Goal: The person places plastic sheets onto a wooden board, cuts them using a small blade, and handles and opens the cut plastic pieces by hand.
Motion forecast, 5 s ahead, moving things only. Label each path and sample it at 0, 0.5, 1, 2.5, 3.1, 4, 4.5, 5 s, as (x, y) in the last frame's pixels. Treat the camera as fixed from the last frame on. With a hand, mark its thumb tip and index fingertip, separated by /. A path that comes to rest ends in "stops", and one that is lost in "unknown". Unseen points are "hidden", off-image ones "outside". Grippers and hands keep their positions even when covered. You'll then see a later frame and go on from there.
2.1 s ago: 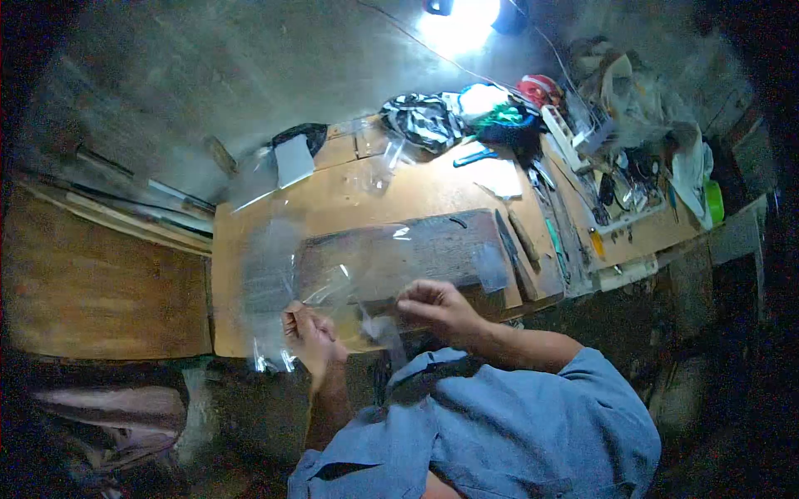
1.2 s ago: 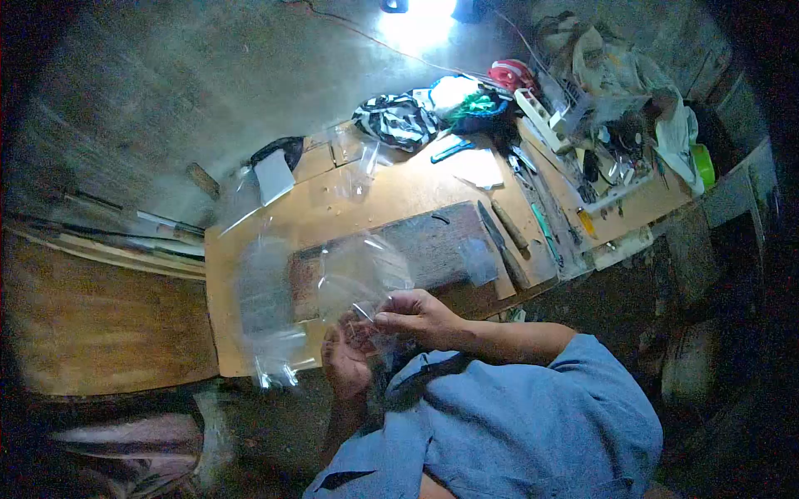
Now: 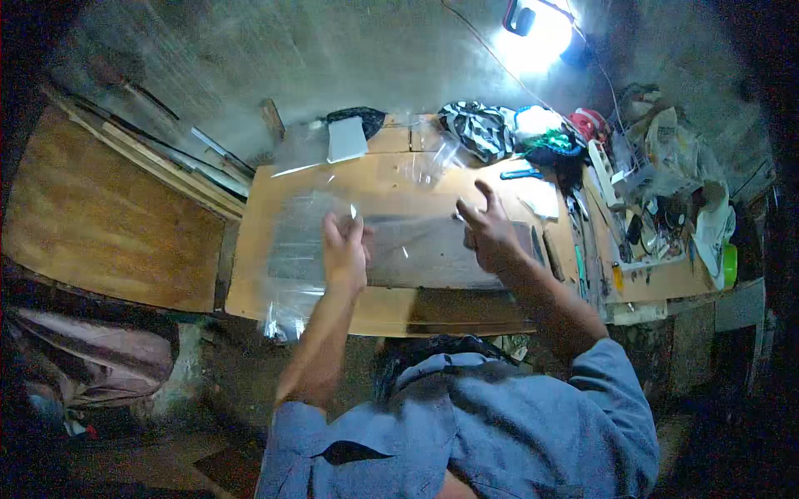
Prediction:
large clear plastic sheet: (402, 243) (376, 185) (417, 246) (436, 277) stops
small clear plastic piece: hidden hidden hidden hidden (522, 283) (526, 286) (540, 288) (470, 300)
left hand: (357, 214)/(341, 206) (338, 175)/(346, 170) (391, 242)/(386, 227) (400, 291)/(395, 257) unknown
right hand: (461, 200)/(472, 186) (465, 175)/(462, 152) (456, 251)/(458, 232) (449, 296)/(465, 269) (525, 278)/(543, 273) (540, 281)/(539, 281) (560, 277)/(559, 277) (481, 303)/(478, 301)

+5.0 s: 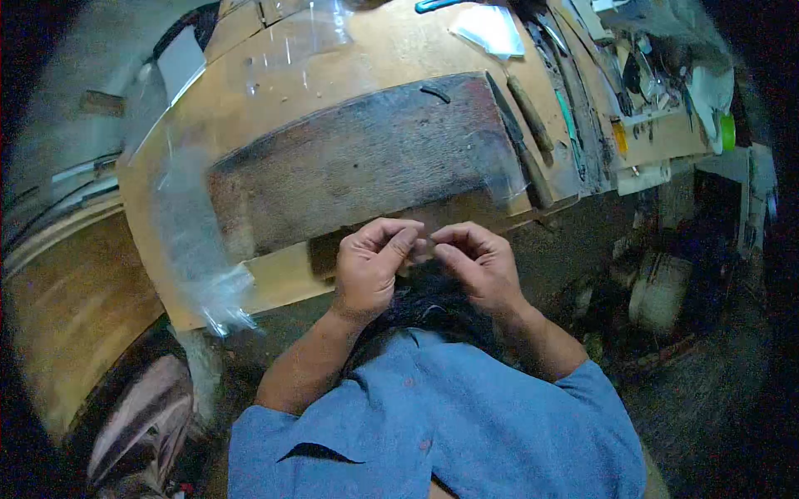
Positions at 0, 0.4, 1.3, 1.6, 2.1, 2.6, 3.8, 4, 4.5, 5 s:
small thin black blade: (436, 92) (436, 92) (436, 92) (436, 92) (436, 92) (436, 92) (352, 212) (345, 215) (345, 213) (400, 118)
small clear plastic piece: (422, 243) (383, 267) (351, 241) (351, 234) (349, 230) (348, 226) (348, 226) (348, 226) (348, 226) hidden
left hand: (412, 231)/(418, 226) (372, 258)/(375, 260) (337, 269)/(327, 247) (369, 269)/(345, 226) unknown
right hand: (441, 247)/(436, 240) (398, 279)/(396, 275) (363, 250)/(366, 254) (367, 247)/(369, 243) (401, 244)/(380, 202) (405, 206)/(398, 179) (376, 215)/(363, 202) (364, 221)/(355, 208) (363, 219)/(355, 206) (415, 122)/(415, 112)

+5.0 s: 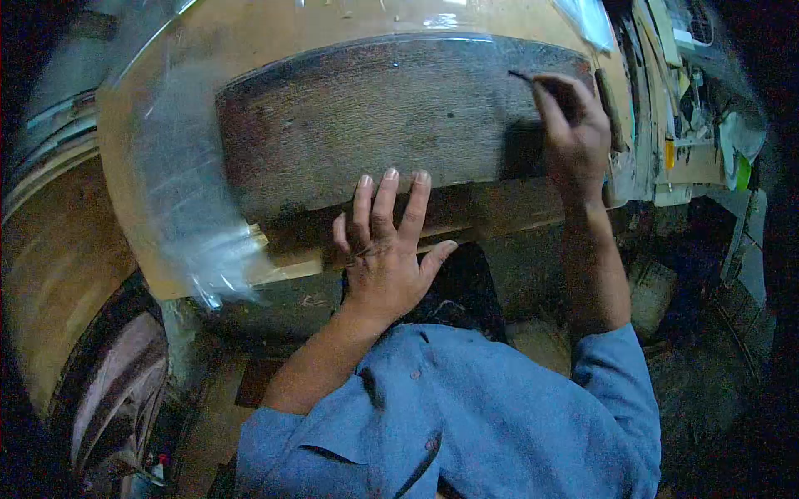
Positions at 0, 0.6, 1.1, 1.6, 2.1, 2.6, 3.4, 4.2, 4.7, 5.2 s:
large clear plastic sheet: (406, 119) (406, 119) (413, 120) (351, 157) (352, 493) (309, 142) (389, 117) (400, 121) (393, 118) (411, 116)
small thin black blade: (522, 76) (540, 43) (545, 53) stops
left hand: (445, 247)/(426, 181) (413, 258)/(377, 212) (389, 193)/(395, 204) (301, 333)/(291, 336) outside (97, 222)/(69, 197) (353, 184)/(342, 123) (366, 201)/(373, 161) (340, 208)/(341, 165) (352, 234)/(323, 180)
right hand: (541, 87)/(541, 75) (555, 49)/(558, 48) (567, 62)/(572, 61) (507, 170)/(514, 133) (449, 483)/(359, 428) (443, 92)/(444, 103) (471, 153)/(480, 98) (462, 198)/(489, 124) (463, 198)/(481, 132) (607, 160)/(626, 141)

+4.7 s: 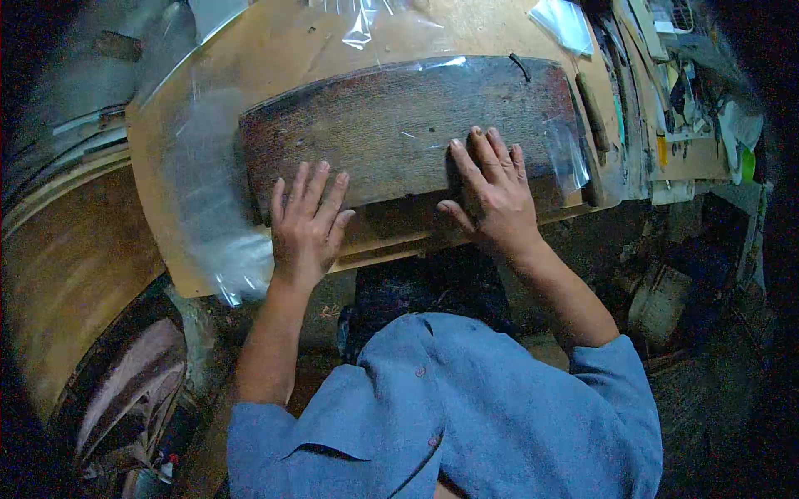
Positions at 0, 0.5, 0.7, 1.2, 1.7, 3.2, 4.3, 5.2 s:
small clear plastic piece: hidden (566, 155) (566, 155) (571, 152) (573, 152) (579, 147) (541, 168) (451, 259)
left hand: (345, 212)/(345, 176) (355, 233)/(329, 187) (369, 241)/(349, 193) (396, 245)/(386, 196) (547, 219)/(561, 171) (563, 149)/(553, 120) (520, 126)/(516, 128) (437, 242)/(437, 246)
right hand: (450, 201)/(459, 142) (583, 158)/(601, 137) (578, 153)/(587, 136) (585, 146)/(583, 140) (585, 147)/(581, 145) (593, 153)/(584, 148) (586, 142)/(591, 133) (464, 267)/(462, 264)

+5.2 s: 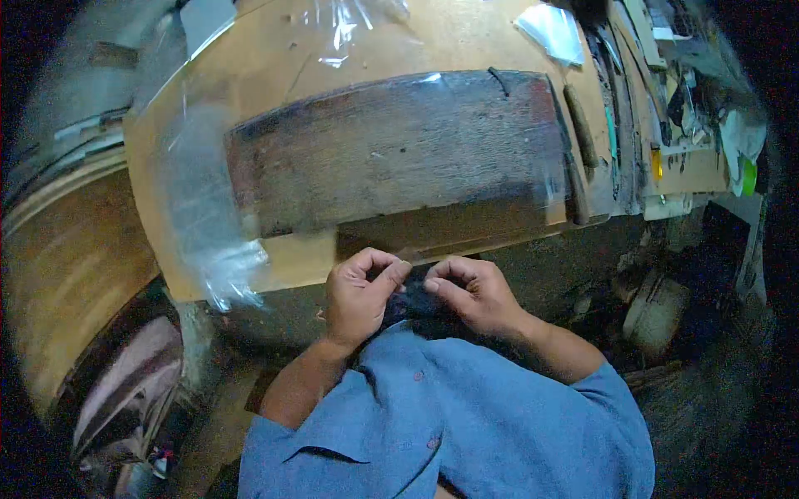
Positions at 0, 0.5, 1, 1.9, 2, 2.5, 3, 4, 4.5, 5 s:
small thin black blade: (499, 81) (499, 81) (499, 81) (499, 81) (499, 81) (499, 81) (499, 81) (447, 122) (394, 201) (388, 202)
small clear plastic piece: (416, 281) (386, 236) (387, 226) (390, 211) stops
left hand: (403, 263)/(403, 267) (332, 232)/(325, 223) (400, 271)/(386, 226) (403, 268)/(391, 218) (402, 268)/(390, 219) (408, 268)/(392, 214) stops
right hand: (429, 288)/(429, 285) (395, 245)/(396, 248) (395, 237)/(394, 238) (420, 231)/(396, 194) (419, 230)/(395, 194) (424, 233)/(401, 193) (486, 199)/(483, 158) (464, 134)/(459, 123) (415, 209)/(410, 197) (410, 208)/(406, 196)

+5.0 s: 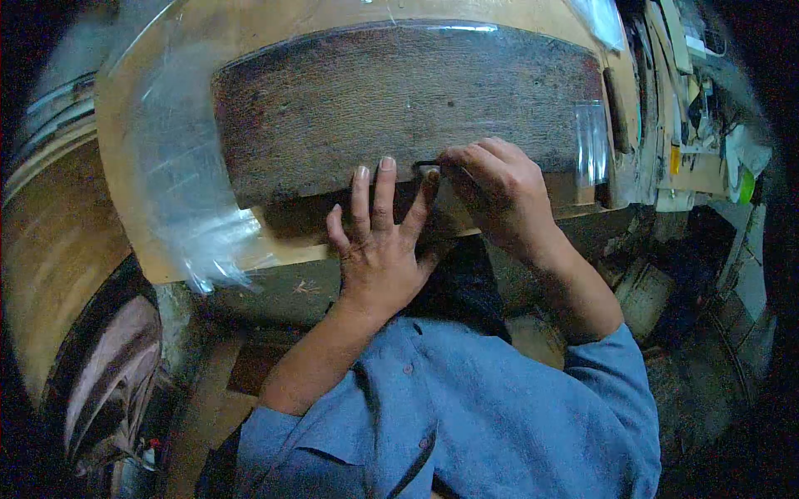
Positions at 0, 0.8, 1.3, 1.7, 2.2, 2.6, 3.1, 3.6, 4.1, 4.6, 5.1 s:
large clear plastic sheet: (409, 110) (409, 110) (409, 110) (409, 117) (402, 121) (386, 107) (239, 140) (190, 172) (157, 215) (114, 282) (179, 180)
small thin black blade: (428, 163) (560, 45) (563, 48) (566, 54) stops
left hand: (430, 245)/(425, 178) (443, 265)/(432, 197) (370, 233)/(373, 208) (340, 161)/(361, 172) (333, 183)/(370, 187) (333, 189)/(388, 194) (190, 179)/(201, 176) (161, 256)/(160, 255) (129, 283)/(123, 281) (101, 352)/(101, 354) (181, 278)/(173, 276)
right hand: (457, 173)/(454, 159) (573, 52)/(573, 48) (579, 54)/(585, 58) (546, 201)/(550, 188) (460, 228)/(455, 213) (405, 223)/(399, 221) (413, 278)/(414, 255) (414, 262)/(410, 245) (333, 277)/(343, 263) (127, 246)/(123, 239) (160, 102)/(175, 82)

